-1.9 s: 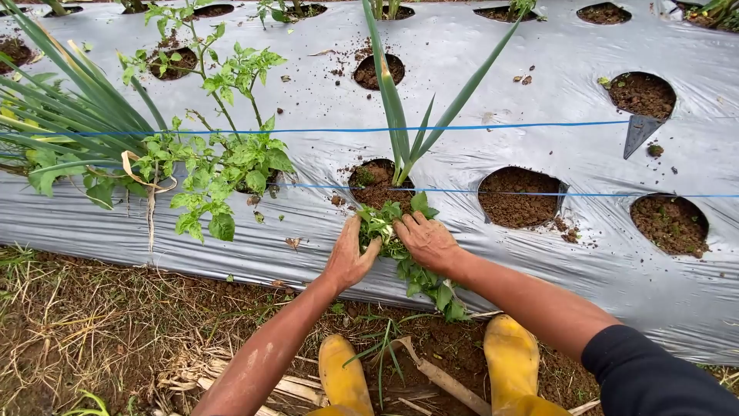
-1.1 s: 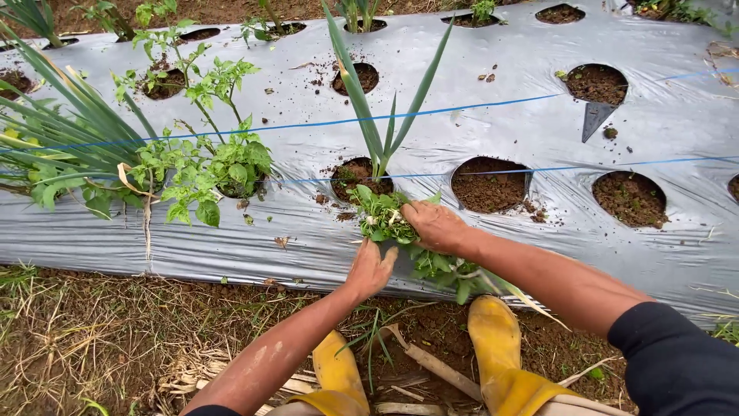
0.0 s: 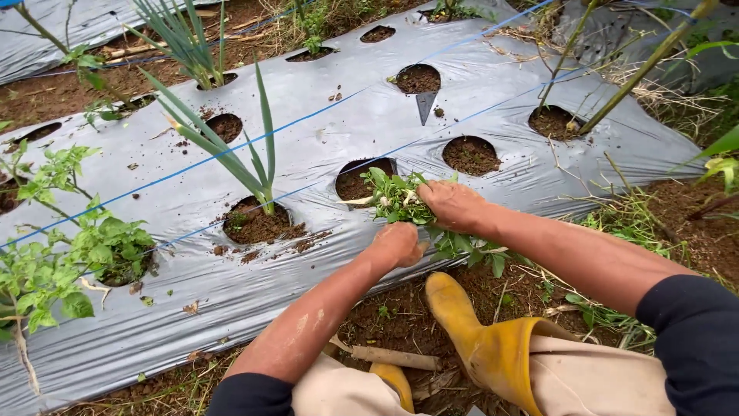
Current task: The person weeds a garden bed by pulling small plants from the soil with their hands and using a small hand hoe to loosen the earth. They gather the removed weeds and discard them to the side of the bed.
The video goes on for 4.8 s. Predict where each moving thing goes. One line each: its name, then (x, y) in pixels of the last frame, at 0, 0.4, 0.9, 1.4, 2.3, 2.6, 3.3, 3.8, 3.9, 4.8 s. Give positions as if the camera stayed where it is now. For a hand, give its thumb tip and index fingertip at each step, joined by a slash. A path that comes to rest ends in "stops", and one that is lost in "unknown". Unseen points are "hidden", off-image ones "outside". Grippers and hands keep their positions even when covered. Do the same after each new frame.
bunch of leafy green weeds: (421, 211) (487, 221) (599, 255) (660, 286) (651, 278) stops
left hand: (428, 249)/(408, 242) (496, 244)/(473, 235) (658, 265)/(632, 245) (715, 288)/(686, 263) (542, 262)/(534, 243) (471, 272)/(463, 251) (358, 309)/(354, 298) (348, 304)/(341, 298) (344, 310)/(337, 304) (341, 335)/(336, 338)
right hand: (434, 224)/(427, 201) (501, 232)/(508, 209) (637, 247)/(656, 230) (717, 296)/(724, 245) (601, 258)/(608, 265) (533, 257)/(531, 260) (426, 295)/(432, 293) (387, 356)/(391, 343) (380, 352)/(386, 340) (383, 378)/(380, 356)

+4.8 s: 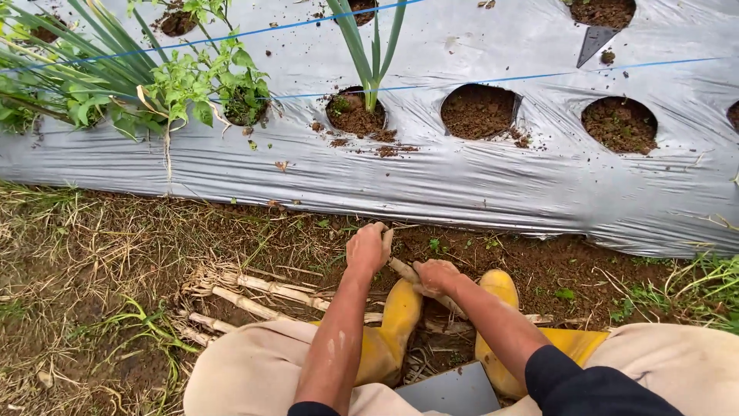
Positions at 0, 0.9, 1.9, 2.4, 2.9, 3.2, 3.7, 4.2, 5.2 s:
small hand hoe with wooden handle: (409, 274) (404, 298) stops
small tuft of grassy weeds: (364, 252) (364, 252) (364, 252) (358, 239) (363, 241) (366, 241) (392, 195) (371, 247) (376, 265)
left hand: (391, 234)/(386, 236) (410, 253)/(399, 232) (406, 268)/(406, 257) (361, 246)/(351, 236) (365, 253)/(368, 255) (369, 256)/(374, 258) (345, 250)/(346, 246) (354, 258)/(352, 244) (354, 261)/(354, 246)
right hand: (411, 289)/(417, 273) (395, 302)/(406, 301) (427, 241)/(423, 247) (397, 221)/(401, 224) (360, 235)/(372, 237) (369, 238)/(374, 240) (390, 206)/(392, 210) (374, 250)/(382, 248) (385, 243)/(395, 256)

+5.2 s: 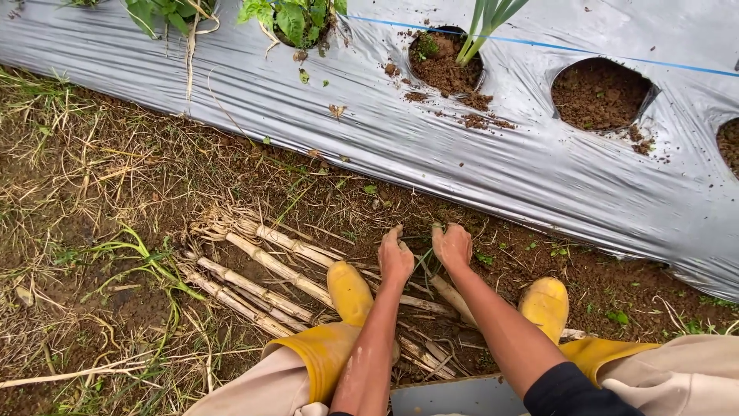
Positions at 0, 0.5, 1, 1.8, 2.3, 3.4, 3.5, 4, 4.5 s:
small hand hoe with wooden handle: (447, 291) (447, 291) (447, 294) (447, 286) (533, 318) (546, 311) (539, 307) (548, 312) (537, 314)
small tuft of grassy weeds: (420, 252) hidden hidden (403, 200) (491, 244) (503, 274) (503, 273) (485, 274) (484, 272)
left hand: (400, 245)/(401, 227) (442, 230)/(430, 233) (447, 233)/(428, 223) (410, 208)/(392, 205) (488, 252)/(486, 238) (502, 279)/(503, 272) (500, 278)/(503, 272) (486, 276)/(488, 268) (486, 275)/(489, 268)
right hand: (436, 231)/(441, 245) (436, 245)/(436, 246) (451, 292)/(471, 268) (441, 298)/(452, 298) (517, 309)/(518, 318) (539, 304)/(537, 310) (522, 301)/(524, 308) (532, 303)/(532, 311) (526, 302)/(526, 310)

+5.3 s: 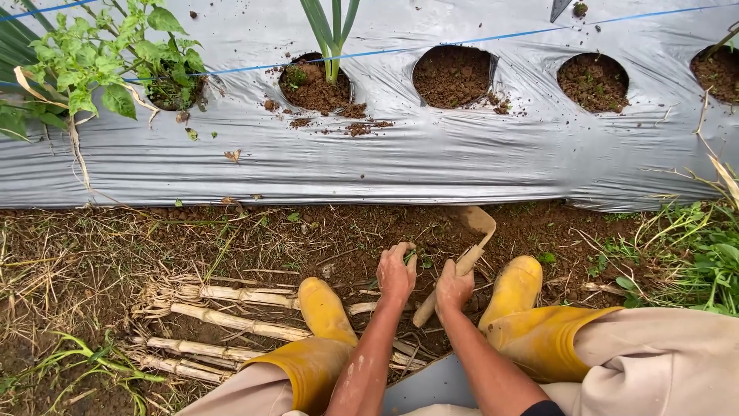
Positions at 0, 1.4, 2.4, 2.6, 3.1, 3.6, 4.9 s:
small hand hoe with wooden handle: (464, 263) (455, 267) (411, 279) (437, 270) (415, 268) (424, 256) (419, 254)
small tuft of grassy weeds: (411, 255) (412, 260) (390, 259) (388, 262) (378, 263) (377, 262) (384, 269)
left hand: (415, 259)/(415, 251) (416, 264)/(413, 258) (393, 266)/(389, 260) (389, 265)/(386, 260) (382, 267)/(372, 260) (382, 268)/(369, 260) (389, 276)/(372, 267)
right hand: (445, 265)/(448, 269) (437, 271)/(444, 276) (392, 294)/(399, 292) (415, 282)/(419, 283) (398, 282)/(405, 280) (404, 266)/(413, 266) (406, 266)/(415, 259)

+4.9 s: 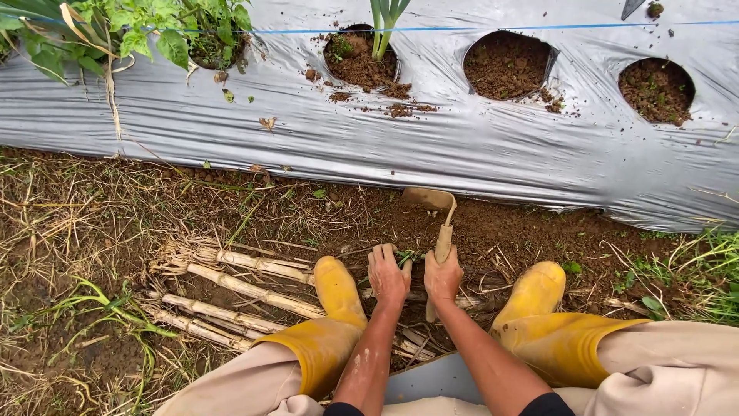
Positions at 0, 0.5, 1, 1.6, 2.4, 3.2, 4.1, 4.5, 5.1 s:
small hand hoe with wooden handle: (443, 245) (447, 253) (406, 269) (417, 253) (400, 238) (384, 223) (372, 235) (358, 235) (354, 238)
small tuft of grassy weeds: (405, 255) (404, 255) (390, 249) (372, 246) (366, 246) (358, 250) (360, 252) hidden hidden
left hand: (409, 263)/(394, 252) (411, 262)/(378, 244) (396, 256)/(365, 249) (374, 254)/(346, 251) (371, 255)/(344, 256) (370, 256)/(343, 257) (369, 260)/(342, 256) (368, 266)/(343, 258) (368, 270)/(345, 261)
right hand: (429, 255)/(438, 250) (432, 262)/(440, 260) (394, 285)/(403, 277) (399, 268)/(405, 278) (390, 255)/(393, 266) (372, 240)/(378, 246) (368, 255)/(376, 254) (363, 257)/(372, 249) (362, 260)/(370, 250)

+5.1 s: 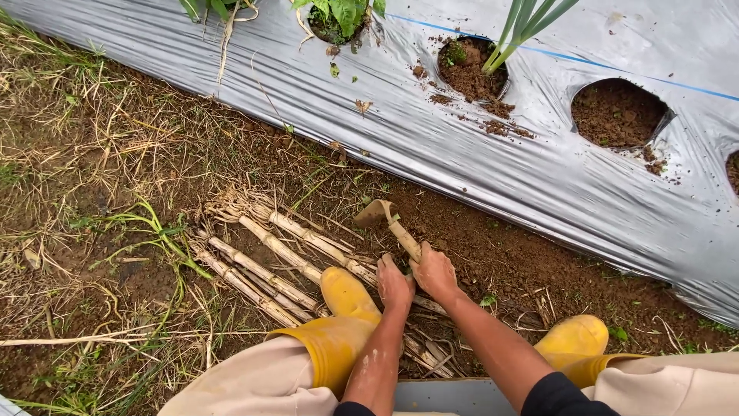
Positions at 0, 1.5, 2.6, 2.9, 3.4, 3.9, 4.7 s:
small hand hoe with wooden handle: (406, 240) (453, 260) (467, 256) (463, 268) (469, 269) (457, 258) (441, 251)
left hand: (410, 275)/(391, 260) (417, 277)/(405, 248) (419, 278)/(403, 255) (420, 281)/(403, 254) (420, 280)/(403, 254) (417, 282)/(412, 247) (419, 281)/(414, 251)
right hand: (409, 264)/(418, 256) (439, 279)/(449, 273) (450, 273)/(460, 269) (445, 286)/(455, 281) (447, 288)/(453, 286) (441, 278)/(447, 273) (433, 274)/(440, 266)

